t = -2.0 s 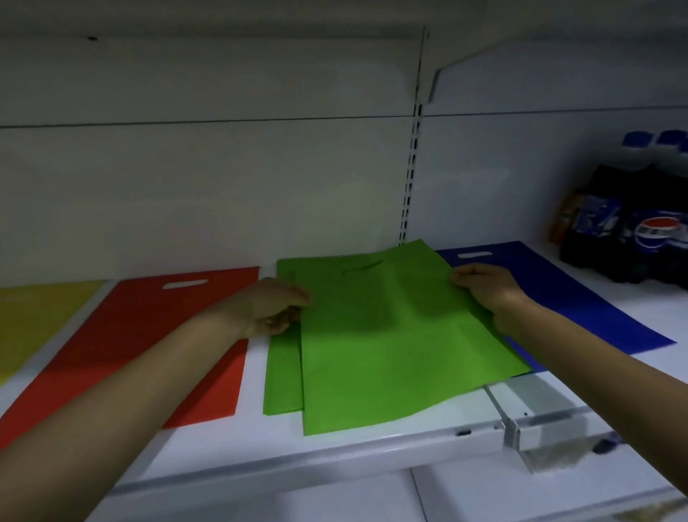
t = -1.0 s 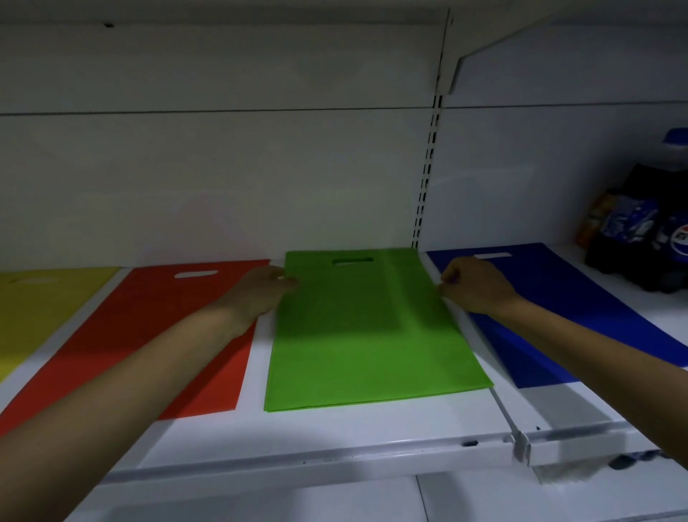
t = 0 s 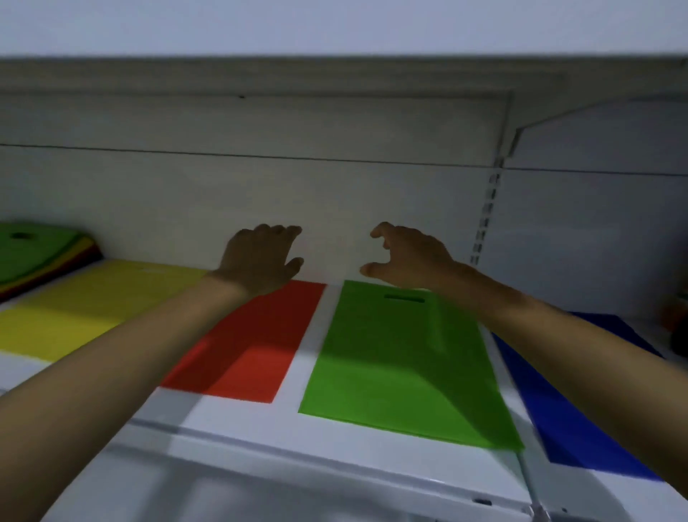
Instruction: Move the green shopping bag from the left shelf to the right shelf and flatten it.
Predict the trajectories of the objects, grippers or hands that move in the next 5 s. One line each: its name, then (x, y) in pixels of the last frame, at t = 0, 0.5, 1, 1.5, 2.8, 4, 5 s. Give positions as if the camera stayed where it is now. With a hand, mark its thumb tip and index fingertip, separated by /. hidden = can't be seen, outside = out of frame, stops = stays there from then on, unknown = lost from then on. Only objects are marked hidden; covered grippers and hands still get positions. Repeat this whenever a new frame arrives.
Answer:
green shopping bag: (24, 250) (24, 250) (24, 250) (24, 250) (3, 281) outside outside
left hand: (302, 250)/(298, 216) outside outside outside outside outside outside
right hand: (357, 267)/(370, 230) (115, 301)/(124, 257) outside outside (8, 272)/(43, 258) (5, 254)/outside outside

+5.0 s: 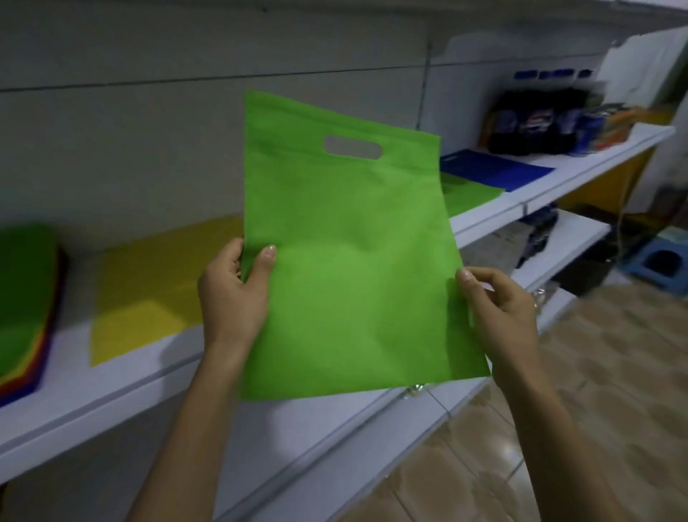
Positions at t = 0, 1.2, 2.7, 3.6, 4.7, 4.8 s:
green shopping bag: (355, 262) (456, 173) (432, 194) (438, 187) stops
left hand: (274, 246)/(273, 252) (401, 163)/(398, 167) (383, 189)/(377, 190) (373, 267)/(317, 266) outside outside
right hand: (464, 270)/(458, 277) (511, 167)/(509, 172) (472, 180)/(472, 189) (422, 211)/(373, 189) outside outside

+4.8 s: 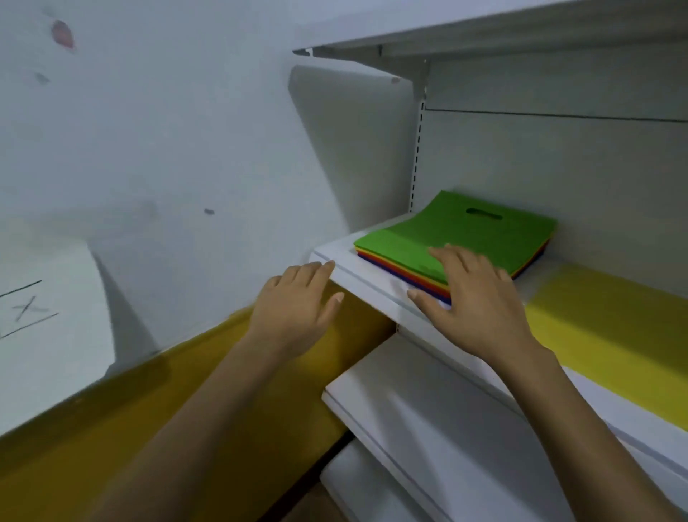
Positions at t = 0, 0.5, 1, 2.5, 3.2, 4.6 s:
green shopping bag: (459, 234) (459, 234) (451, 251) (571, 353) hidden hidden
left hand: (343, 289)/(332, 258) (410, 226)/(407, 213) (422, 227)/(426, 222) (539, 262)/(540, 263) outside outside
right hand: (415, 287)/(432, 247) (484, 251)/(517, 241) (490, 262)/(525, 264) outside unknown

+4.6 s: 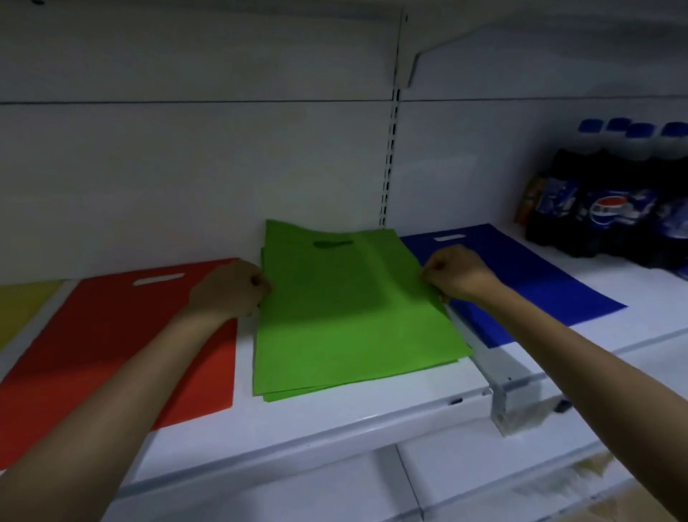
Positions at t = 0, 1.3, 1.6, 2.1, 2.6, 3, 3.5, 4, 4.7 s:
green shopping bag: (349, 305) (359, 304) (367, 313) stops
left hand: (266, 284)/(260, 297) (261, 265)/(259, 279) (267, 263)/(261, 264) outside unknown
right hand: (423, 272)/(425, 283) (423, 261)/(409, 262) (411, 256)/(407, 241) (78, 326)/(75, 255) unknown

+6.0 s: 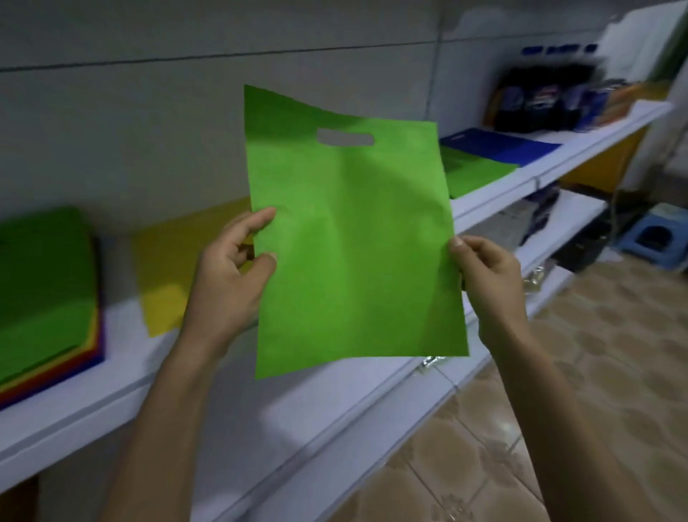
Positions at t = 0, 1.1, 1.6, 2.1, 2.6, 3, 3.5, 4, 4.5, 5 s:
green shopping bag: (355, 237) (452, 141) (414, 178) (413, 200) (406, 198) (393, 190) stops
left hand: (275, 256)/(280, 208) (443, 115)/(440, 98) (414, 167)/(406, 153) (423, 158)/(409, 150) (428, 147)/(446, 146) (425, 158)/(397, 150) (370, 315)/(307, 325) outside outside outside
right hand: (455, 239)/(449, 243) (530, 112)/(526, 112) (487, 140)/(480, 138) (488, 153)/(481, 150) (488, 157)/(477, 149) (472, 148)/(459, 138) (416, 228)/(375, 222) (248, 502)/(149, 445) outside outside/(29, 259)

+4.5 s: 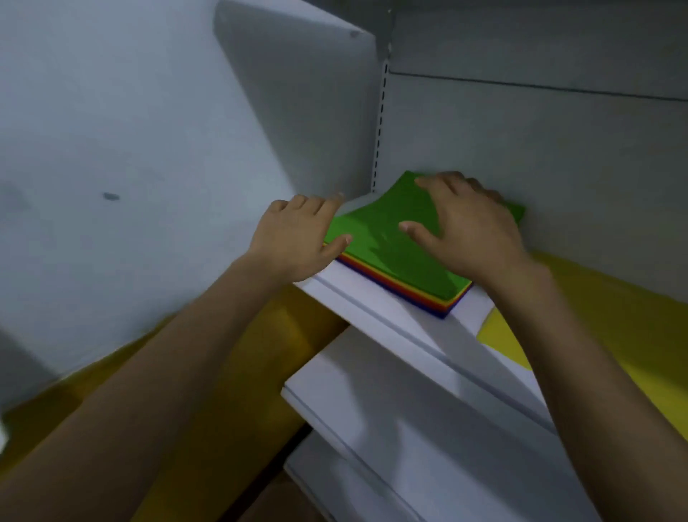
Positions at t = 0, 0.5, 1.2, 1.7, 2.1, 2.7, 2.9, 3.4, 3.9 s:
green shopping bag: (406, 239) (406, 239) (415, 248) (421, 244) (504, 237) outside hidden hidden hidden
left hand: (349, 232)/(338, 192) (390, 209)/(386, 196) (388, 207)/(387, 195) (381, 202)/(383, 201) (456, 159)/(469, 149) outside outside outside outside
right hand: (404, 221)/(422, 177) (441, 223)/(470, 224) (458, 234)/(502, 206) (488, 234)/(499, 235) (649, 245)/(643, 257) unknown

